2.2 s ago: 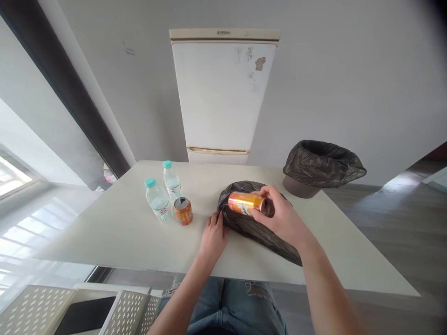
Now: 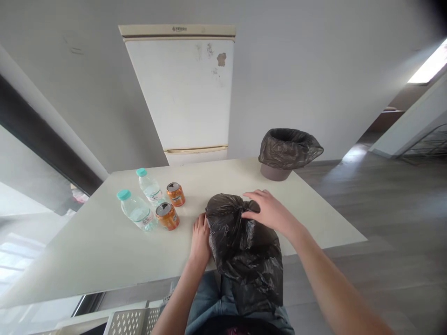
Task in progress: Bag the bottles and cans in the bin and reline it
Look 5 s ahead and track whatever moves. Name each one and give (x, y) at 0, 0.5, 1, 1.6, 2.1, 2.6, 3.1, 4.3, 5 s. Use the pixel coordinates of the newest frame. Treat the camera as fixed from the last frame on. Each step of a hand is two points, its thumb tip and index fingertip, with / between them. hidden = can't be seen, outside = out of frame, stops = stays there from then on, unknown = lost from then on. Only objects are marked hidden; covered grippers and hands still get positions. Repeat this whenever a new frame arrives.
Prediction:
loose black trash bag: (243, 247) (267, 178) (292, 76) (232, 153) (206, 204) (273, 157) (258, 211) (270, 218) (246, 232)
left hand: (212, 234)/(214, 214) (196, 223)/(197, 218) (210, 227)/(212, 227) (200, 220)/(191, 204) (258, 191)/(228, 163) (223, 220)/(226, 213) (209, 217)/(213, 205) (239, 233)/(235, 223) (231, 238)/(231, 222)
right hand: (244, 211)/(242, 199) (302, 125)/(297, 125) (305, 70)/(303, 80) (252, 82)/(255, 84) (233, 189)/(234, 191) (316, 85)/(314, 94) (297, 188)/(302, 188) (295, 204)/(299, 203) (260, 224)/(252, 218)

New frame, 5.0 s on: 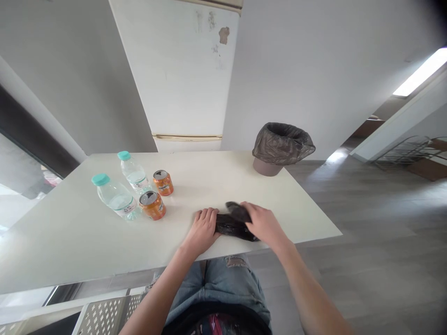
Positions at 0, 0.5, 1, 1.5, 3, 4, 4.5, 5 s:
loose black trash bag: (234, 224) (221, 231) (219, 227) (214, 228) (221, 227) (219, 234) (219, 225) (221, 224)
left hand: (219, 230)/(220, 214) (215, 224)/(216, 221) (204, 222)/(215, 208) (201, 218)/(206, 204) (222, 234)/(222, 214) (197, 247)/(207, 244) (197, 220)/(197, 219) (215, 232)/(219, 217)
right hand: (248, 217)/(242, 211) (228, 233)/(223, 223) (225, 229)/(224, 210) (224, 230)/(221, 211) (224, 231)/(222, 211) (239, 252)/(231, 242) (238, 222)/(238, 221) (236, 221)/(234, 222)

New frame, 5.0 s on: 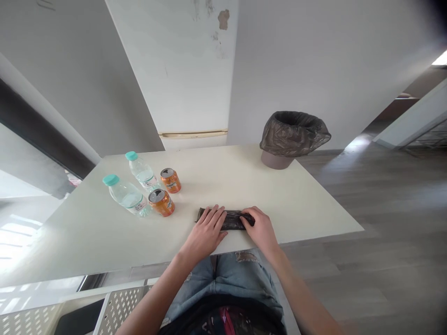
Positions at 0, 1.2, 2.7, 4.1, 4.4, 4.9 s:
loose black trash bag: (229, 220) (219, 219) (219, 219) (211, 211) (217, 210) (221, 214)
left hand: (223, 228)/(226, 213) (203, 224)/(201, 216) (208, 226)/(203, 205) (196, 224)/(193, 220) (201, 228)/(202, 213) (209, 239)/(218, 229)
right hand: (244, 217)/(242, 218) (235, 224)/(229, 205) (239, 222)/(231, 206) (220, 204)/(214, 204) (221, 204)/(220, 200) (226, 208)/(224, 200)

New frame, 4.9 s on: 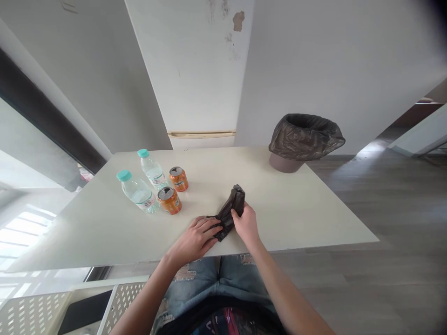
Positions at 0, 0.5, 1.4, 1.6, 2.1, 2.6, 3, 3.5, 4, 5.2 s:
loose black trash bag: (228, 214) (220, 224) (218, 224) (213, 230) (212, 225) (212, 226) (213, 225) (241, 216) (290, 201) (303, 217)
left hand: (215, 239)/(225, 229) (210, 233)/(215, 230) (211, 236)/(215, 237) (210, 235)/(213, 239) (201, 226)/(202, 233) (201, 225)/(200, 235) stops
right hand: (233, 209)/(231, 201) (232, 219)/(215, 210) (230, 227)/(216, 207) (218, 229)/(205, 214) (209, 236)/(199, 222) (209, 237)/(200, 223) (209, 237)/(200, 223) (240, 224)/(230, 211) (285, 206)/(278, 194) (309, 198)/(302, 183)

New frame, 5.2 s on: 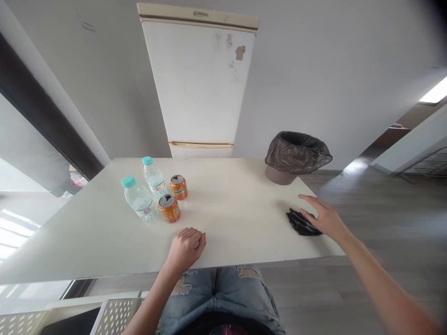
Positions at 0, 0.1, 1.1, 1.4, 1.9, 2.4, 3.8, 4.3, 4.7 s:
small bin with black liner: (294, 156) (294, 156) (288, 158) (280, 155) (231, 175) (214, 181) (210, 183) stops
clear bottle with teal cap: (140, 200) (140, 200) (140, 200) (140, 200) (140, 200) (140, 200) (132, 206) (198, 112) (216, 152)
right hand: (303, 210)/(297, 195) (308, 191)/(302, 179) (295, 156)/(292, 148) (290, 158)/(283, 148) (252, 183)/(239, 177) (237, 185)/(223, 182) (124, 190)/(123, 190) (227, 84)/(220, 72) (226, 136)/(222, 131)

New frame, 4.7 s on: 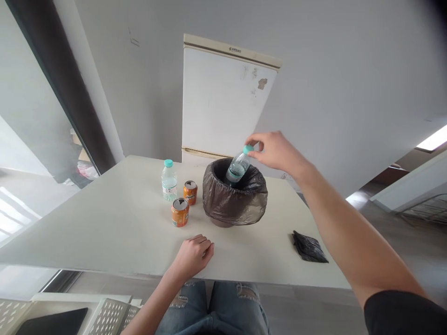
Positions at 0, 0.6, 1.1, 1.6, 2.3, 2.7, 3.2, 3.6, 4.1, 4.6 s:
clear bottle with teal cap: (239, 166) (231, 178) (234, 178) stops
clear bottle with teal cap: (170, 181) (170, 181) (170, 181) (168, 182) (228, 127) (252, 158) (248, 176) (245, 184) stops
right hand: (250, 153)/(247, 148) (234, 172)/(233, 171) (223, 153)/(221, 160) (168, 171)/(167, 163) (244, 111)/(247, 106) (266, 142)/(268, 138) (249, 168)/(249, 164) (246, 184)/(247, 181) (244, 172)/(246, 172) (190, 204)/(189, 204)

